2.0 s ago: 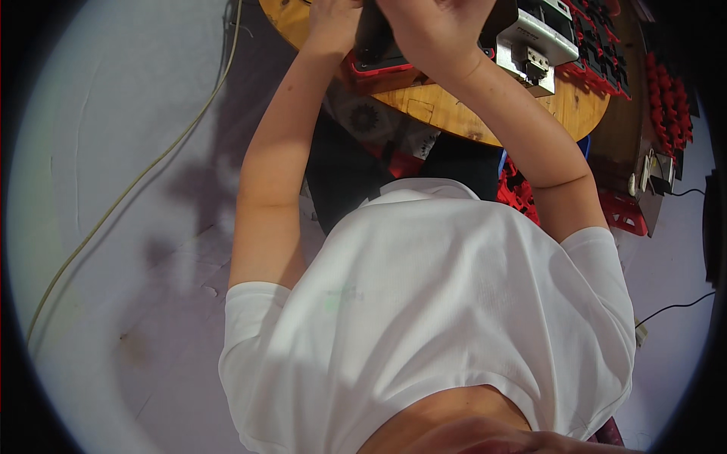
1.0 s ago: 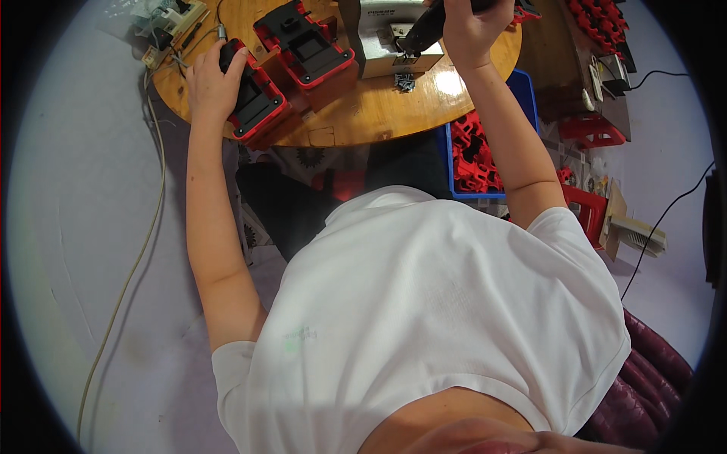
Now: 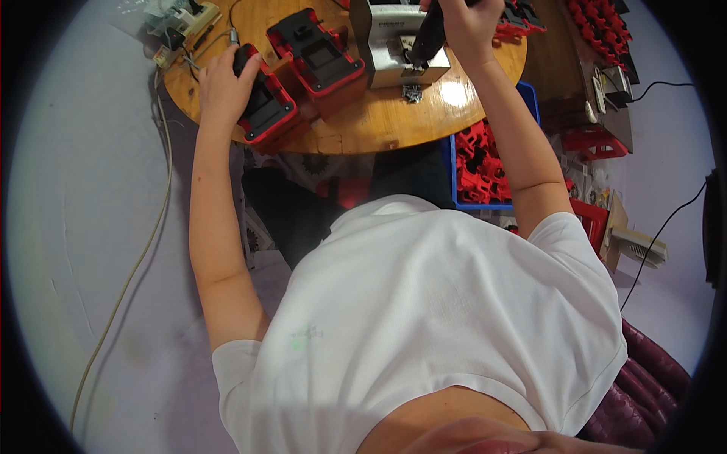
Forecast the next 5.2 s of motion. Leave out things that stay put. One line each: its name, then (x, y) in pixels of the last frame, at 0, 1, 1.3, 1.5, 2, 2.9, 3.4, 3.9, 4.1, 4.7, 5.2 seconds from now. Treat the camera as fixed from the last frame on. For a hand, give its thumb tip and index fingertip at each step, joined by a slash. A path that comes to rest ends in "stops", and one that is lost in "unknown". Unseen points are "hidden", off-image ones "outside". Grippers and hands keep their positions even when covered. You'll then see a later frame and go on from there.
black electric screwdriver: (436, 25) (424, 16) (476, 5) (490, 10) (461, 19) outside outside (352, 3) (436, 24) (335, 5) (263, 11)
left hand: (259, 58)/(235, 46) (272, 56)/(270, 37) (267, 52)/(267, 32) (266, 54)/(265, 35) (267, 52)/(268, 33) (271, 54)/(271, 33) (276, 52)/(275, 32) (269, 55)/(266, 34) (274, 49)/(270, 31) (270, 53)/(255, 36) (279, 49)/(261, 32)
right hand: outside (393, 7)/outside outside outside outside outside outside outside outside outside outside

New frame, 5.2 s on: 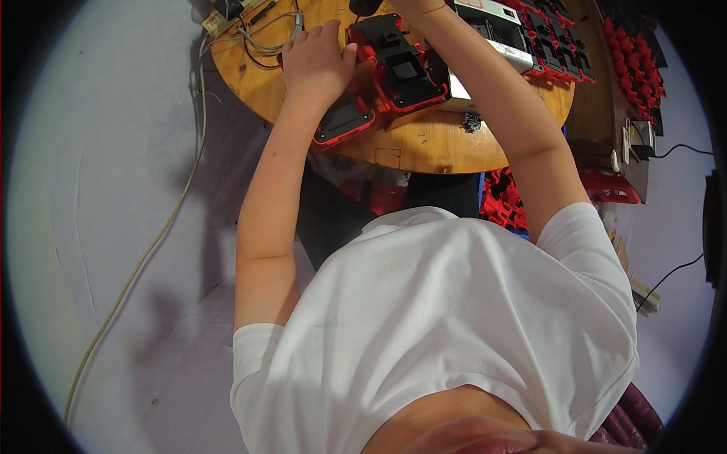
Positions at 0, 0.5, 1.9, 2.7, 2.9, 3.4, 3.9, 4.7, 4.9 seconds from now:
black electric screwdriver: (366, 6) (365, 3) (388, 16) (502, 64) (363, 19) (325, 16) (350, 11) (506, 75) (375, 42)
left hand: (352, 45)/(335, 22) (353, 44)/(340, 21) (329, 47)/(306, 18) (329, 63)/(293, 36) (339, 69)/(280, 44) (341, 68)/(282, 53) (359, 62)/(310, 41) (335, 67)/(275, 50) (313, 85)/(277, 62)

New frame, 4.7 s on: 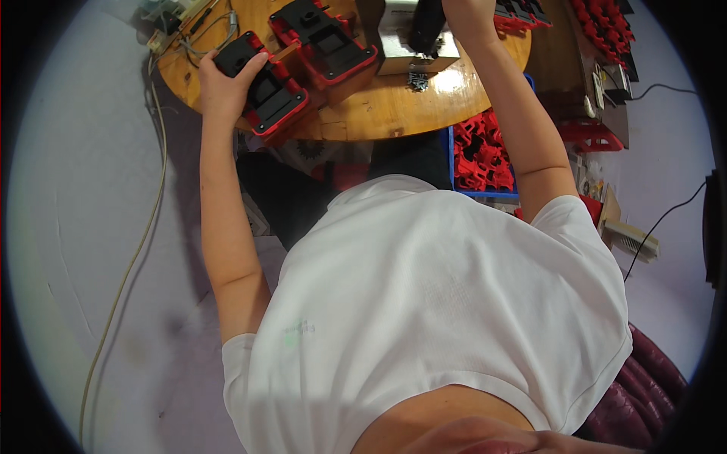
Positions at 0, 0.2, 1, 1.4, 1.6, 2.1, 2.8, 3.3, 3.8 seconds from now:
black electric screwdriver: (429, 20) (274, 21) (439, 6) (451, 21) (432, 18) (185, 47) (184, 44) outside (389, 45)
red and black plastic holder: (324, 41) (324, 41) (324, 41) (324, 41) (324, 41) (324, 41) (324, 41) (324, 42) (279, 142)
left hand: (268, 56)/(213, 53) (248, 78)/(215, 65) (257, 64)/(232, 54) (246, 64)/(232, 57) (250, 67)/(231, 58) (263, 67)/(229, 57) (273, 65)/(236, 53) (334, 22)/(283, 11) (278, 75)/(273, 72)
right hand: outside outside outside outside outside outside (126, 9)/outside unknown

